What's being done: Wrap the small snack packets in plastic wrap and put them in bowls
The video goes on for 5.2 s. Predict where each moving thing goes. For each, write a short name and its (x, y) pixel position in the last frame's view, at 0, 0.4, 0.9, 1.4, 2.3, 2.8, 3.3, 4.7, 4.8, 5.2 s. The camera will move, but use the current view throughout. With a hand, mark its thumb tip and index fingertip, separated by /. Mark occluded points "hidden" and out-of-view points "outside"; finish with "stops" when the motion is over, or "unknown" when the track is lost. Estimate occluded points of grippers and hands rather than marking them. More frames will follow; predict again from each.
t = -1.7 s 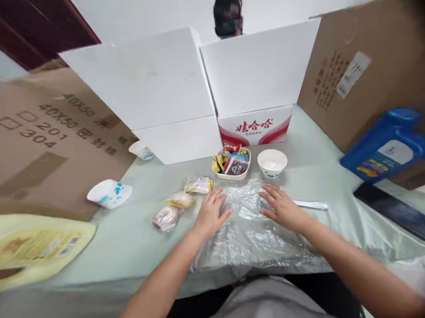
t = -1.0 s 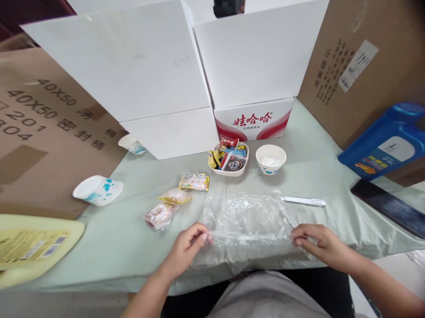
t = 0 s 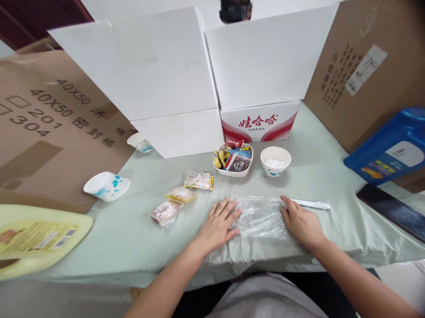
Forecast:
clear plastic wrap sheet: (254, 218) (249, 219) (250, 220) (250, 212) (252, 213) (263, 220) (252, 209) (248, 206) (251, 207) (248, 201)
left hand: (238, 228)/(240, 212) (237, 231)/(238, 207) (212, 240)/(221, 238) (213, 206)/(215, 200) (248, 230)/(247, 210) (255, 260)/(267, 241) (254, 255)/(263, 238) (245, 213)/(248, 211) (245, 214)/(249, 215) (237, 212)/(244, 213)
right hand: (286, 208)/(282, 198) (264, 237)/(259, 209) (296, 256)/(287, 244) (291, 209)/(288, 211) (287, 247)/(278, 224) (291, 246)/(284, 253) (241, 195)/(238, 192) (256, 227)/(253, 227) (256, 226)/(252, 228) (249, 193)/(250, 194)

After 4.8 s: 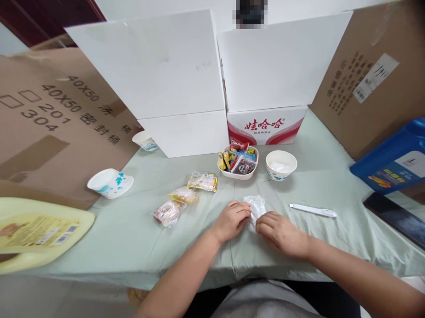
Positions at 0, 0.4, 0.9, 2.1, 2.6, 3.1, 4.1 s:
clear plastic wrap sheet: (255, 211) (252, 205) (255, 206) (280, 166) stops
clear plastic wrap sheet: (203, 181) (203, 181) (203, 181) (202, 180) (231, 196) (253, 215) (252, 218)
bunch of yellow snack bars: (203, 182) (203, 182) (203, 182) (203, 181) (233, 197) (253, 216) (257, 219)
white utility knife: (313, 210) (313, 210) (313, 210) (313, 210) (307, 210) (264, 223) (328, 221)
left hand: (249, 217)/(253, 219) (241, 216)/(248, 217) (250, 219)/(254, 218) (213, 195)/(212, 181) (232, 201)/(238, 198) (236, 215)/(239, 210) (211, 216)/(213, 211)
right hand: (261, 231)/(257, 233) (254, 196)/(254, 197) (259, 193)/(255, 193) (284, 168)/(281, 168) (316, 214)/(308, 209) (272, 229)/(263, 225) (293, 211)/(290, 211)

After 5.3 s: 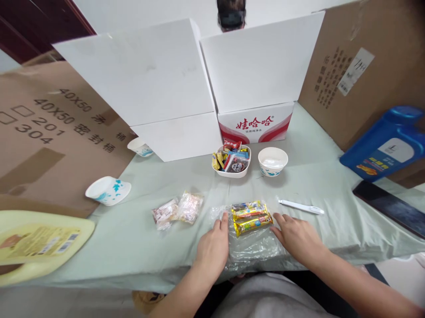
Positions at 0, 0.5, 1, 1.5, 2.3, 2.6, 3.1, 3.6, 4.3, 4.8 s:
clear plastic wrap sheet: (250, 240) (251, 234) (259, 228) (260, 223) (243, 221) (244, 220) (244, 224) (242, 212) (248, 207) (248, 207)
bunch of yellow snack bars: (251, 218) (251, 211) (255, 186) (226, 148) (233, 150) stops
left hand: (221, 230)/(226, 213) (237, 233)/(237, 221) (243, 237)/(240, 217) (242, 237)/(240, 217) (236, 232)/(233, 214) (223, 226)/(223, 221) (213, 263)/(221, 264) (210, 209)/(211, 204) (242, 225)/(243, 206) (240, 228)/(241, 206)
right hand: (273, 226)/(274, 220) (244, 234)/(234, 223) (262, 193)/(249, 178) (230, 152)/(222, 145) (261, 248)/(252, 224) (284, 259)/(265, 236) (286, 253)/(272, 244) (272, 201)/(269, 204) (273, 195)/(276, 194) (260, 214)/(259, 191)

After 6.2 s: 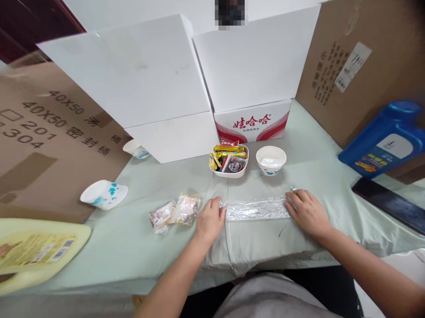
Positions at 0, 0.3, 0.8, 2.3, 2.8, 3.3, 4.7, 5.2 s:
clear plastic wrap sheet: (255, 208) (252, 208) (263, 230) (261, 225) (259, 215) (255, 207) (267, 164) (269, 161)
left hand: (220, 207)/(220, 199) (235, 216)/(237, 207) (236, 219)/(245, 206) (249, 237)/(257, 228) (248, 217)/(254, 215) (246, 217)/(254, 218) (242, 211)/(248, 211) (213, 208)/(212, 200)
right hand: (286, 201)/(286, 196) (271, 231)/(262, 210) (298, 259)/(284, 256) (252, 213)/(249, 207) (261, 239)/(254, 221) (257, 205)/(253, 205) (264, 163)/(261, 163) (280, 174)/(276, 172)

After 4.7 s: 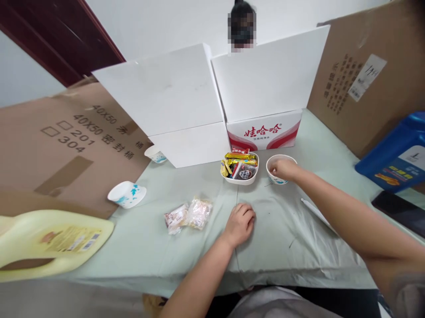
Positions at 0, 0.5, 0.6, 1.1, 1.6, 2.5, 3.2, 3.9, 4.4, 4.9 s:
clear plastic wrap sheet: (199, 213) (192, 211) (201, 209) (261, 220) (257, 216) (263, 217) (257, 218) (259, 221) (257, 221) (252, 222)
golden yellow snack packet: (199, 214) (192, 212) (201, 210) (261, 220) (257, 217) (262, 217) (257, 217) (255, 217) (250, 216) (251, 218)
white utility knife: (315, 212) (315, 212) (315, 212) (301, 212) (275, 215) (316, 220) stops
left hand: (251, 218)/(257, 218) (223, 213)/(222, 205) (208, 215)/(206, 206) (250, 228)/(260, 212) (252, 227)/(243, 201) (239, 213)/(241, 213) (234, 226)/(239, 222) (244, 217)/(250, 206) (224, 244)/(233, 249) (241, 227)/(251, 211)
right hand: (274, 171)/(271, 171) (291, 183)/(286, 180) (304, 203)/(300, 197) (310, 218)/(302, 211) (288, 222)/(280, 216) (289, 209)/(287, 210) (281, 226)/(276, 212) (264, 204)/(256, 203) (264, 204)/(260, 201) (258, 241)/(252, 207)

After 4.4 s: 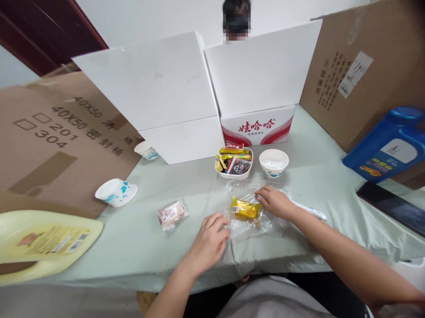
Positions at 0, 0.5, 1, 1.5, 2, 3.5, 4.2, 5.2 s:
clear plastic wrap sheet: (252, 214) (247, 215) (246, 213) (246, 213) (239, 226) (236, 233) (245, 220) (251, 217)
golden yellow snack packet: (245, 209) (247, 212) (221, 145) (240, 151) (236, 152) stops
left hand: (220, 237)/(229, 241) (236, 221)/(246, 204) (218, 154)/(215, 144) (235, 160)/(238, 155) (217, 216)/(221, 214) (209, 197)/(208, 196) (220, 225)/(214, 226) (252, 233)/(254, 213)
right hand: (258, 197)/(254, 195) (253, 233)/(247, 201) (260, 234)/(256, 207) (259, 232)/(257, 207) (279, 265)/(264, 235) (277, 245)/(269, 242) (276, 209)/(277, 208) (277, 199)/(276, 201)

